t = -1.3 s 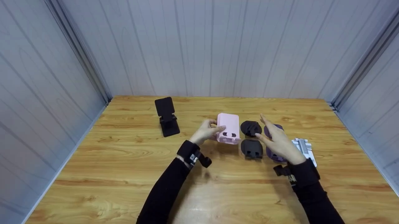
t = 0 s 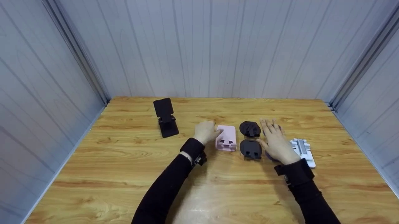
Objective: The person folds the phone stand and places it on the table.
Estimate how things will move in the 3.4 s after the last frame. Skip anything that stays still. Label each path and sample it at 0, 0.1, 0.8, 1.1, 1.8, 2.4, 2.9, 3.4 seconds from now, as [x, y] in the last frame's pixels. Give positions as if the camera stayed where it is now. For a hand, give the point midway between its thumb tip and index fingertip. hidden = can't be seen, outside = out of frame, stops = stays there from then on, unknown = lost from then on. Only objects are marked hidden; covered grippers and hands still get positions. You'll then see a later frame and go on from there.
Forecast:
left hand: [216, 129] [218, 125] [218, 120] unknown

